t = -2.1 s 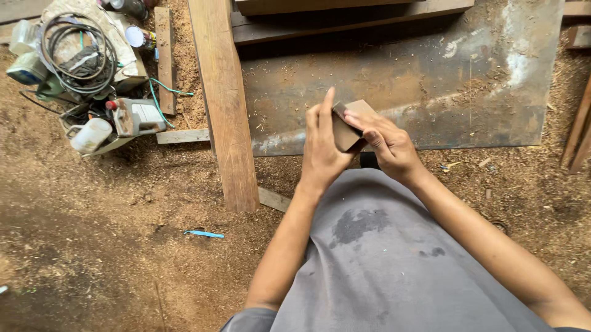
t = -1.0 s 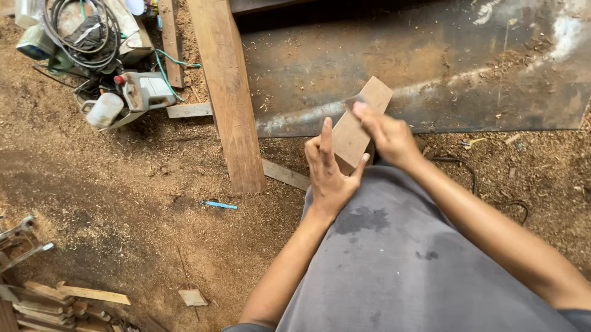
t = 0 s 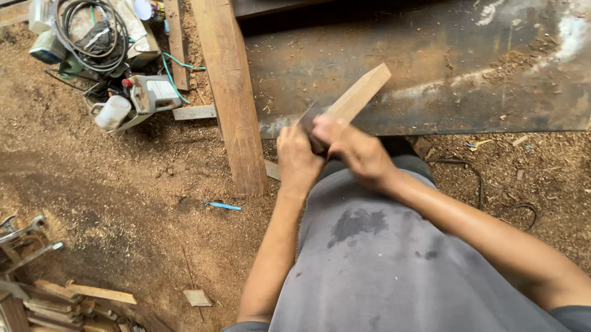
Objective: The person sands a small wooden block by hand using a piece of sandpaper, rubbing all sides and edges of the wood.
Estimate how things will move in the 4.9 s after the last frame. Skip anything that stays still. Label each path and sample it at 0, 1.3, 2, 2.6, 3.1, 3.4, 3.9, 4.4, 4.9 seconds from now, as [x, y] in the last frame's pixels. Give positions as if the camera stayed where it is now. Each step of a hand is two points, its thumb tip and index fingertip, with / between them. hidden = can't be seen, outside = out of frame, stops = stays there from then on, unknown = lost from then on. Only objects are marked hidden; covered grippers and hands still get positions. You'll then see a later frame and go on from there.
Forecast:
small wooden block: [351, 105] [342, 111] [391, 111] [371, 113] [346, 124] [367, 134] [366, 130] [352, 110] [395, 109]
dark piece of sandpaper: [311, 120] [398, 77] [520, 15] [397, 67] [364, 127] [370, 112] [371, 104] [357, 118] [351, 133]
left hand: [335, 147]/[309, 129] [342, 144]/[319, 121] [338, 187]/[331, 144] [375, 120]/[375, 82] [376, 141]/[367, 103] [392, 142]/[392, 91] [390, 136]/[378, 96] [396, 140]/[396, 94] [403, 131]/[401, 100]
right hand: [339, 138]/[325, 123] [419, 68]/[406, 71] [529, 22]/[481, 14] [437, 63]/[404, 65] [371, 161]/[377, 151] [371, 139]/[372, 111] [359, 131]/[365, 136] [350, 134]/[357, 137] [354, 142]/[350, 140]

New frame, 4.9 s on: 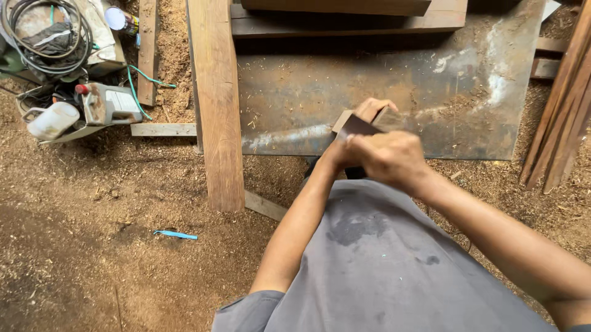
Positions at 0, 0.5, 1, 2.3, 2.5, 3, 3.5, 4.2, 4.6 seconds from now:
small wooden block: [383, 120] [384, 120] [381, 118] [373, 127] [379, 114] [364, 121] [370, 127] [363, 130] [366, 132]
dark piece of sandpaper: [357, 129] [358, 128] [355, 128] [392, 80] [369, 119] [381, 77] [405, 80] [381, 120] [387, 93]
left hand: [389, 140]/[389, 111] [389, 142]/[390, 113] [384, 141]/[385, 108] [377, 145]/[381, 108] [386, 143]/[385, 105] [373, 135]/[371, 99] [376, 142]/[383, 99] [381, 136]/[373, 103] [378, 138]/[368, 100]
right hand: [359, 138]/[355, 136] [359, 137]/[361, 138] [354, 135]/[357, 136] [398, 85]/[397, 97] [380, 128]/[378, 127] [371, 105]/[376, 104] [409, 88]/[407, 93] [371, 137]/[365, 122] [377, 123]/[367, 106]

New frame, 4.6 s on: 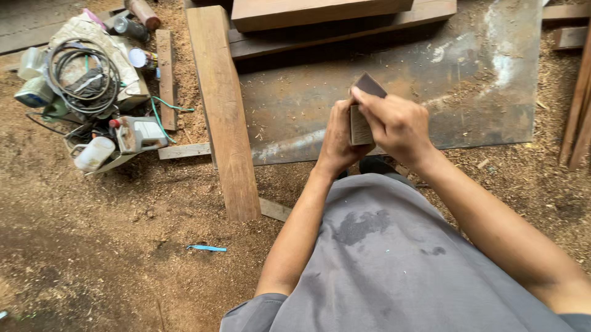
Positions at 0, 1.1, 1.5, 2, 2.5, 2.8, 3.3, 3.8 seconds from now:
small wooden block: [360, 128] [366, 120] [359, 127] [347, 130] [366, 118] [362, 117] [354, 140] [354, 142]
dark piece of sandpaper: [369, 89] [356, 132] [370, 91] [351, 105] [348, 135] [347, 134] [361, 113] [360, 113]
left hand: [374, 134]/[358, 97] [377, 150]/[368, 114] [373, 138]/[365, 99] [365, 142]/[360, 104] [376, 143]/[367, 111] [375, 142]/[365, 108] [374, 148]/[366, 113] [375, 150]/[364, 114]
right hand: [364, 119]/[351, 104] [357, 137]/[339, 130] [357, 132]/[350, 111] [351, 131]/[333, 119] [351, 144]/[332, 137] [353, 148]/[332, 137] [362, 140]/[344, 120] [359, 140]/[343, 118]

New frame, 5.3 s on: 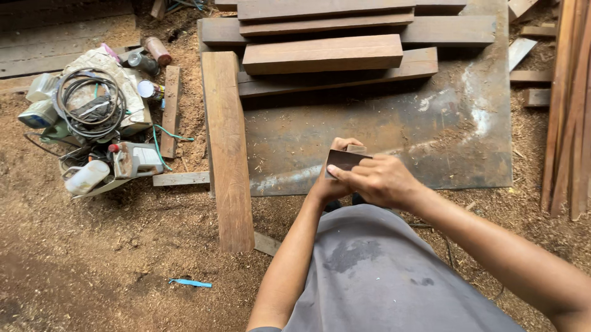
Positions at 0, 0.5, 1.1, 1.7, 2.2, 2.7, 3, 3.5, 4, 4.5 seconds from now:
small wooden block: [355, 151] [355, 147] [363, 155] [351, 162] [339, 160] [347, 144] [351, 147] [345, 153] [338, 154] [345, 145]
dark piece of sandpaper: [344, 161] [335, 157] [344, 163] [391, 83] [345, 129] [326, 156] [328, 147] [355, 95] [345, 123] [334, 154]
left hand: [368, 176]/[358, 146] [366, 169]/[359, 145] [370, 177]/[365, 151] [363, 176]/[357, 143] [354, 173]/[337, 137] [357, 167]/[349, 135] [355, 175]/[358, 142] [351, 169]/[349, 136] [347, 166]/[341, 137] [359, 168]/[348, 135]
right hand: [347, 175]/[330, 162] [338, 161]/[321, 151] [348, 171]/[332, 161] [400, 97]/[390, 106] [352, 147]/[340, 145] [344, 155]/[325, 148] [353, 147]/[343, 140] [353, 122]/[343, 112] [343, 148]/[330, 138] [343, 158]/[334, 157]

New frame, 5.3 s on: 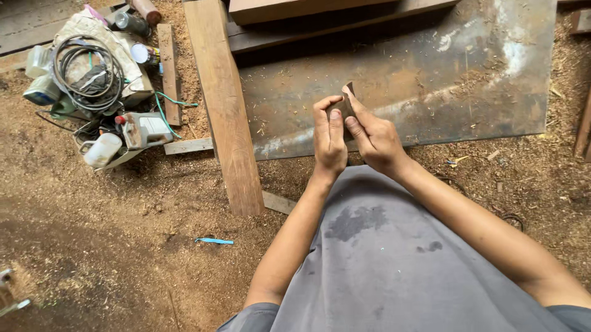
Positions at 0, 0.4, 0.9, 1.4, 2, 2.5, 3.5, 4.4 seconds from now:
small wooden block: [340, 113] [328, 129] [333, 123] [330, 120] [329, 122] [323, 133] stops
dark piece of sandpaper: [349, 97] [349, 114] [329, 135] [312, 145] [311, 144] [325, 118] stops
left hand: [334, 112]/[337, 99] [305, 124]/[309, 115] [305, 133]/[311, 134] [295, 136]/[303, 137] [292, 135]/[301, 138] [292, 138]/[301, 139] [293, 136]/[302, 138] [296, 133]/[305, 134]
right hand: [352, 127]/[350, 95] [351, 125]/[347, 107] [334, 145]/[329, 129] [324, 156]/[320, 141] [324, 150]/[319, 137] [324, 126]/[321, 120] [326, 123]/[322, 118] [336, 136]/[333, 130]

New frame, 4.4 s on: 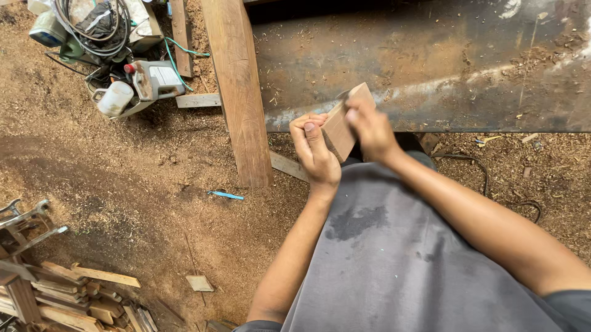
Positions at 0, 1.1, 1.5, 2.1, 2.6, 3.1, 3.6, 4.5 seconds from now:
small wooden block: [343, 126] [335, 125] [344, 123] [343, 116] [345, 117] [382, 123] [386, 121] [385, 85]
dark piece of sandpaper: [345, 99] [343, 100] [339, 116] [333, 114] [338, 107] [385, 97] [379, 112] [415, 89]
left hand: [308, 123]/[319, 123] [294, 129]/[306, 128] [314, 127]/[317, 124] [304, 129]/[304, 127] [300, 126]/[307, 123] [412, 124]/[389, 77] [405, 126]/[398, 74] [410, 99]/[388, 53]
right hand: [357, 119]/[355, 109] [339, 115]/[336, 101] [346, 129]/[342, 115] [340, 123]/[336, 112] [346, 121]/[343, 108] [393, 121]/[395, 113] [387, 127]/[394, 127] [411, 113]/[421, 111]

